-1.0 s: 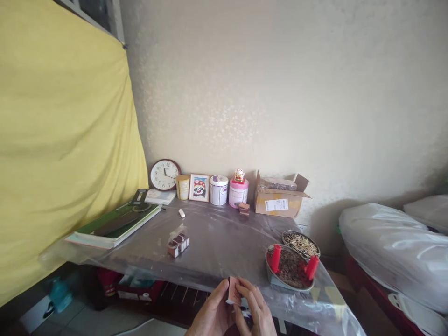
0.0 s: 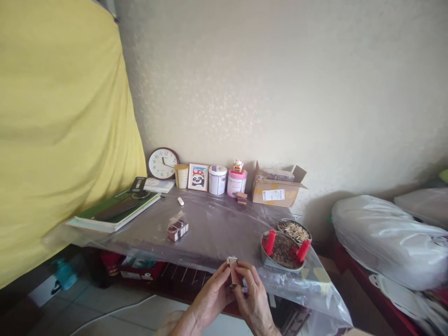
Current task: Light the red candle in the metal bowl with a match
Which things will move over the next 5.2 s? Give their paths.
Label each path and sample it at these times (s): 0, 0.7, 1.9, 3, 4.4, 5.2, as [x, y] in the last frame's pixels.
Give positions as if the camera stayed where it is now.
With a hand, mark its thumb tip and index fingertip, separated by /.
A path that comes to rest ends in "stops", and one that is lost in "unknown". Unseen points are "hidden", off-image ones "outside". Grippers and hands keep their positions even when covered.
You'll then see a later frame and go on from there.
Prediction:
small brown matchbox: [234, 273] [235, 288] [236, 294] [231, 277] [233, 277] [230, 268]
left hand: [230, 270]/[235, 262] [232, 276]/[240, 274] [233, 282]/[243, 275] [225, 271]/[232, 260] [226, 271]/[232, 268] [226, 274]/[229, 262]
right hand: [240, 284]/[234, 272] [243, 273]/[239, 279] [244, 279]/[240, 285] [238, 290]/[242, 263] [238, 287]/[240, 268] [252, 271]/[249, 265]

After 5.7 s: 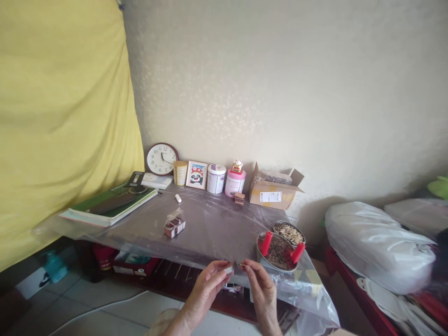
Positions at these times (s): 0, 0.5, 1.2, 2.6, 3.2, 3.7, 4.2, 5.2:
small brown matchbox: [228, 269] [233, 267] [224, 269] [227, 275] [230, 277] [209, 276] stops
wooden matchstick: [242, 265] [242, 268] [264, 257] [250, 272] [260, 267] [273, 257] [277, 244] [274, 235]
left hand: [224, 271]/[229, 264] [227, 270]/[231, 266] [219, 271]/[223, 268] [222, 279]/[226, 275] [226, 280]/[229, 276] [204, 276]/[208, 272] [200, 276]/[204, 273] [201, 276]/[204, 274]
right hand: [247, 269]/[245, 264] [247, 276]/[241, 267] [267, 266]/[264, 260] [256, 280]/[253, 277] [263, 274]/[259, 271] [282, 264]/[277, 263] [286, 251]/[282, 248] [282, 240]/[280, 241]

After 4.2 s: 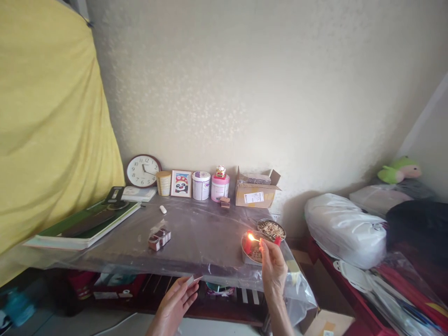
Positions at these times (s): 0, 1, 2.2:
right hand: [262, 245]/[260, 243] [260, 236]/[259, 236] [259, 236]/[258, 236]

